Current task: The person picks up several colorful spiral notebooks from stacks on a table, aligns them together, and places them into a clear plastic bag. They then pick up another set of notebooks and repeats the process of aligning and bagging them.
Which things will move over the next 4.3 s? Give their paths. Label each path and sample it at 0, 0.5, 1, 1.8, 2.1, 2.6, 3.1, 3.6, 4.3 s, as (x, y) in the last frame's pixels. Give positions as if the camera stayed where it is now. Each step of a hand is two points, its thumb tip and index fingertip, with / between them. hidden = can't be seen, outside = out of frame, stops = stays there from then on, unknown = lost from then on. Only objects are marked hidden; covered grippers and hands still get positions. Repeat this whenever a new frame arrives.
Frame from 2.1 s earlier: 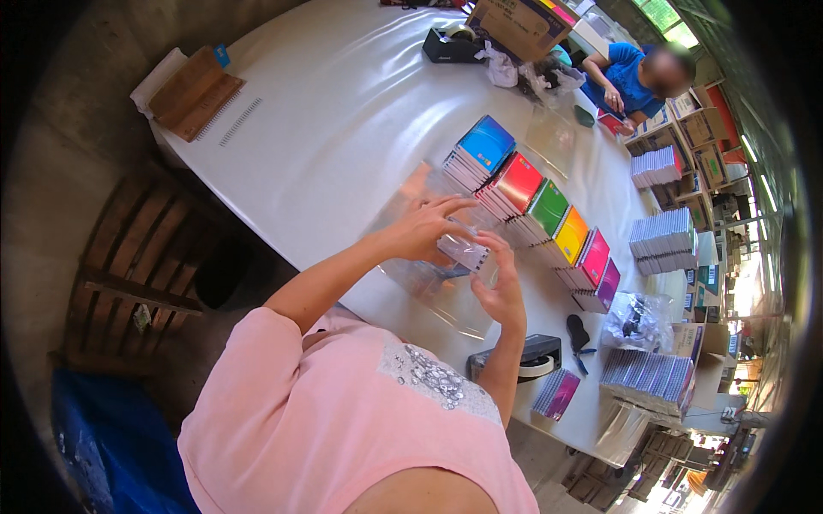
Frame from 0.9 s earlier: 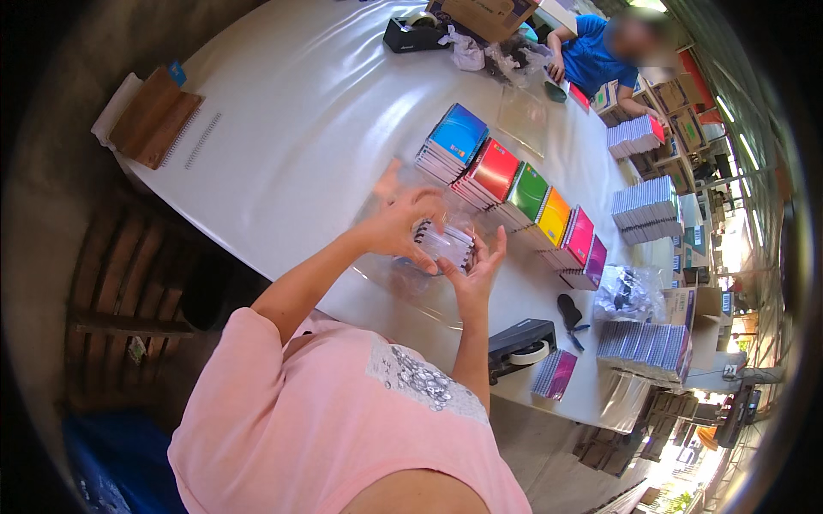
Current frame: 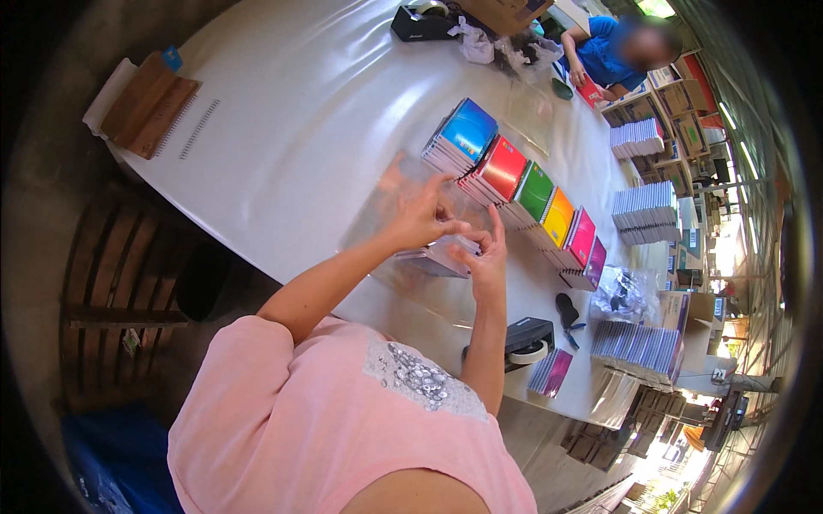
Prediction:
left hand: (455, 235)/(451, 177) (449, 246)/(455, 181) (457, 243)/(467, 205) (439, 258)/(480, 220) (426, 266)/(455, 249) (429, 265)/(446, 264) (421, 264)/(444, 264) (426, 266)/(453, 248) (429, 279)/(467, 252)
right hand: (449, 249)/(490, 208) (470, 232)/(464, 218) (457, 249)/(463, 236) (457, 258)/(462, 249) (438, 295)/(436, 278) (504, 369)/(492, 366) (470, 391)/(469, 395) (453, 266)/(429, 270) (444, 287)/(426, 287)

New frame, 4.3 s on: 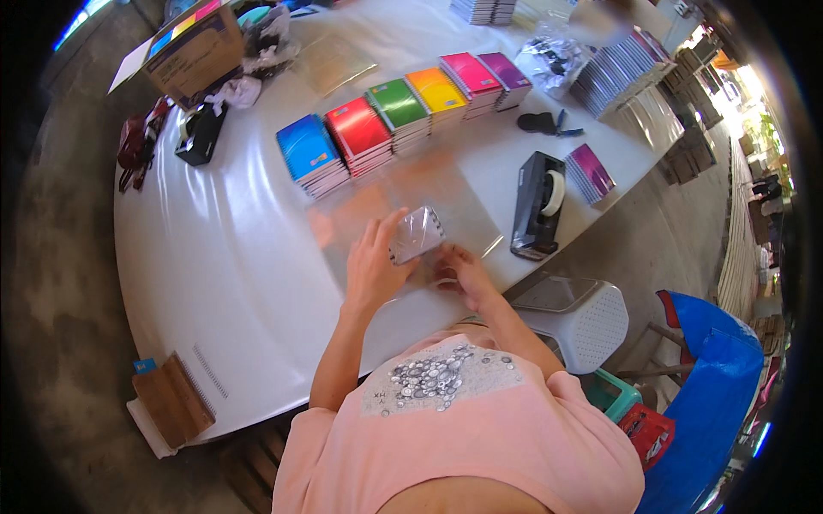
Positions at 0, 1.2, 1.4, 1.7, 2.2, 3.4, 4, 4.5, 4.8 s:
plastic-wrapped notebook pack: (415, 239) (596, 168) stops
notebook bunch with blue cover: (307, 146) (307, 146) (305, 146) (301, 147) (274, 149) (307, 196) (312, 210) (320, 207) (328, 196)
red spiral notebooks: (358, 127) (358, 127) (358, 127) (358, 127) (358, 127) (358, 127) (358, 127) (355, 121) (343, 88)
left hand: (419, 262)/(410, 216) (310, 155)/(273, 173) (318, 158)/(285, 167) (317, 161)/(290, 173) (297, 162)/(273, 156) (317, 209)/(314, 201) (327, 228)/(325, 211) (335, 236)/(331, 205) (332, 213)/(341, 190)
right hand: (439, 246)/(433, 257) (596, 123)/(596, 99) (492, 115)/(477, 87) (318, 170)/(327, 133) (318, 157)/(311, 129) (345, 168)/(337, 148) (355, 166)/(347, 124) (382, 131)/(370, 117) (379, 107)/(367, 92)

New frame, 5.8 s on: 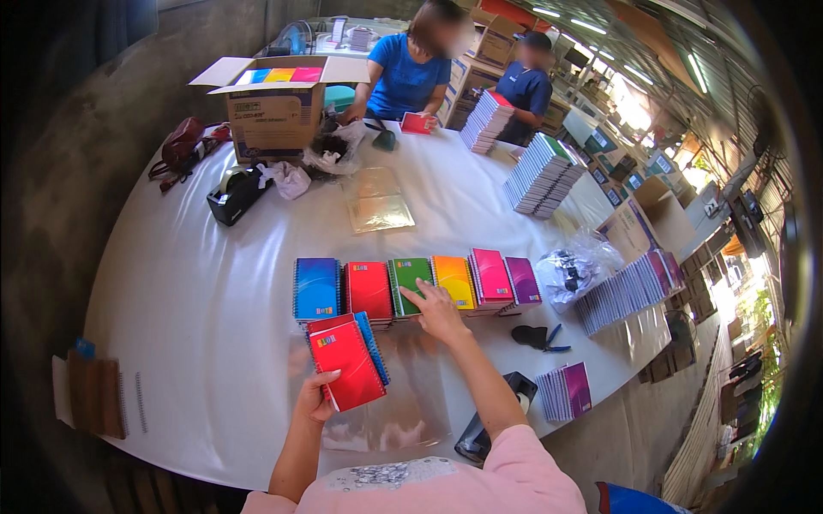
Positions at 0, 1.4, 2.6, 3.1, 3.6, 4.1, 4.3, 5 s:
notebook bunch with blue cover: (365, 344) (347, 367) (384, 357) (378, 349) (397, 372) (422, 407) (416, 383) (392, 354)
red spiral notebooks: (345, 362) (351, 368) (363, 324) (351, 319) (395, 334) (402, 337) (405, 338) (360, 320)
green spiral notebooks: (411, 284) (391, 340) (391, 362) (386, 349) (397, 360) (416, 352) (423, 349) (373, 315)
yellow spiral notebooks: (453, 281) (453, 281) (452, 281) (434, 290) (430, 395) (431, 409) (417, 398) (398, 360)
pink spiral notebook: (491, 275) (491, 275) (491, 275) (491, 275) (491, 275) (491, 275) (491, 275) (422, 320)
left hand: (335, 372)/(345, 355) (343, 372)/(356, 356) (374, 374)/(388, 356) (369, 356)/(383, 343) (361, 361)/(407, 365) (406, 415)/(430, 390) (389, 406)/(408, 379) (370, 365)/(390, 345)
right hand: (416, 317)/(401, 285) (416, 371)/(410, 368) (469, 310)/(451, 279) (452, 310)/(448, 284) (458, 372)/(442, 372) (457, 386)/(444, 409) (463, 311)/(435, 290) (446, 372)/(435, 352)

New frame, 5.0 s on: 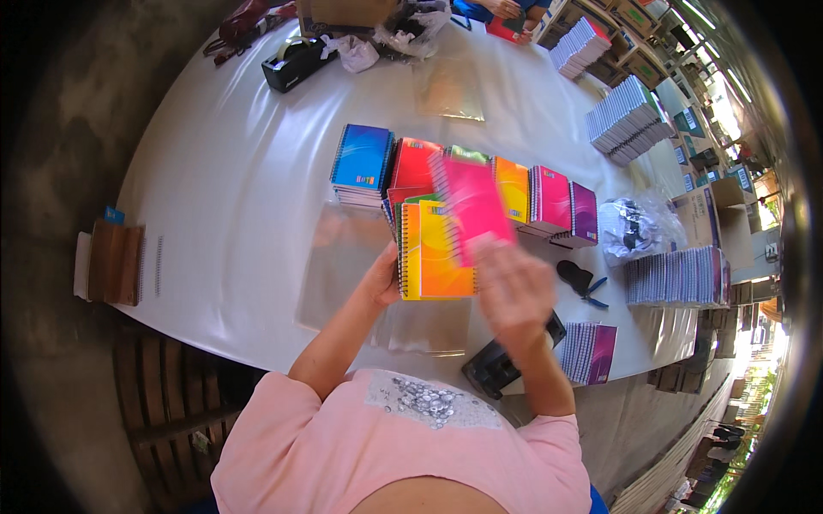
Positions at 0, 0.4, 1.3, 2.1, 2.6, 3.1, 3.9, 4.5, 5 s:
notebook bunch with blue cover: (431, 244) (430, 259) (366, 334) (396, 292) (398, 293) (404, 271) (405, 272) (392, 272) (396, 261)
green spiral notebooks: (422, 199) (434, 207) (410, 295) hidden hidden hidden hidden hidden hidden
yellow spiral notebooks: (435, 251) (462, 267) (386, 385) hidden hidden hidden hidden hidden hidden
pink spiral notebook: (473, 208) (421, 263) (330, 322) hidden hidden hidden hidden hidden hidden
purple spiral notebook: (584, 212) (584, 210) (359, 340) hidden hidden hidden hidden hidden hidden
left hand: (403, 250)/(431, 234) (391, 259)/(422, 248) (338, 300)/(381, 302) (398, 324)/(370, 248) (398, 328)/(385, 259) (411, 299)/(383, 243) (353, 285)/(354, 250) (351, 292)/(356, 234) (390, 300)/(396, 237)
right hand: (483, 277)/(478, 248) (570, 233)/(586, 195) (390, 343)/(373, 338) (380, 312)/(422, 263) (386, 310)/(423, 263) (384, 292)/(420, 253) (394, 275)/(405, 261) (377, 276)/(391, 259) (392, 272)/(436, 258)

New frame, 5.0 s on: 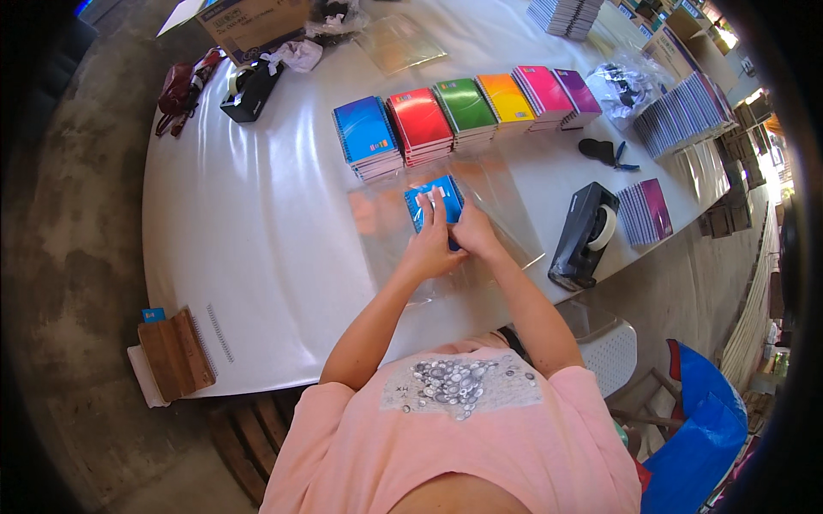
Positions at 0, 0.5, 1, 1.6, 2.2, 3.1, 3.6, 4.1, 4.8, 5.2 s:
notebook bunch with blue cover: (436, 211) (438, 217) (444, 219) (443, 219) (446, 224) (438, 222) (446, 218) (446, 218) (445, 218) (455, 225)
clear plastic wrapper: (440, 231) (444, 231) (460, 230) (442, 229) (441, 235) (430, 233) (443, 234) (442, 233) (443, 232) (453, 236)
left hand: (449, 248)/(426, 186) (431, 238)/(415, 194) (435, 247)/(432, 206) (436, 244)/(452, 198) (446, 251)/(454, 212) (447, 224)/(430, 193) (441, 239)/(434, 196) (443, 239)/(434, 195) (443, 241)/(426, 194) (472, 277)/(393, 220)
right hand: (437, 224)/(468, 192) (436, 215)/(463, 179) (490, 232)/(509, 211) (462, 236)/(453, 206) (460, 212)/(416, 201) (442, 231)/(404, 186) (590, 262)/(592, 267) (582, 294)/(582, 291) (446, 216)/(464, 155) (455, 248)/(468, 190)

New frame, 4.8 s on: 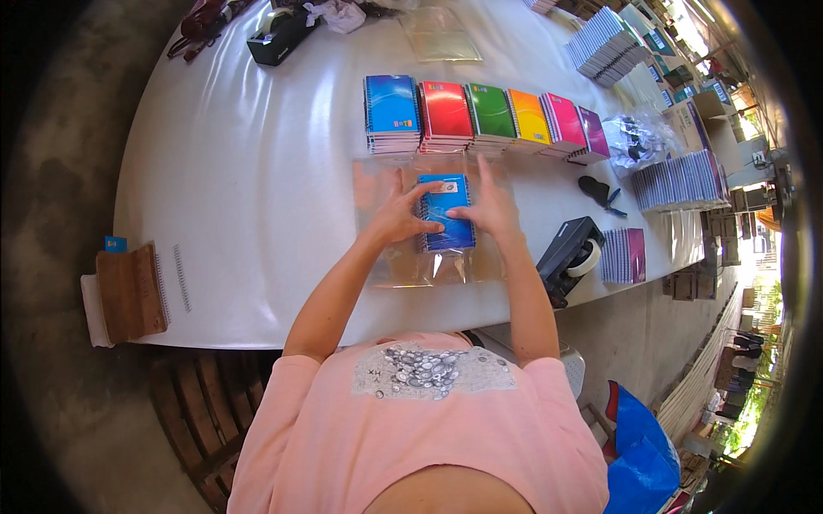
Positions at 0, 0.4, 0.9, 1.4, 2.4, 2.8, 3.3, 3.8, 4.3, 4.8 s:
notebook bunch with blue cover: (446, 212) (460, 221) (455, 231) (457, 234) (459, 230) (456, 231) (454, 231) (449, 232) (460, 229) (454, 222)
clear plastic wrapper: (446, 225) (458, 228) (455, 240) (458, 235) (457, 236) (454, 239) (452, 240) (449, 240) (460, 236) (453, 230)
left hand: (439, 233)/(434, 184) (464, 274)/(402, 199) (426, 259)/(438, 224) (420, 259)/(456, 240) (426, 246)/(452, 225) (406, 258)/(455, 229) (403, 257)/(458, 228) (390, 263)/(456, 245) (451, 255)/(471, 240) (455, 235)/(448, 209)
right hand: (448, 210)/(481, 159) (453, 243)/(478, 192) (459, 268)/(491, 226) (471, 267)/(484, 232) (465, 259)/(468, 235) (558, 293)/(554, 296) (555, 303)/(553, 300) (467, 220)/(482, 162) (480, 276)/(481, 231) (466, 226)/(465, 218)

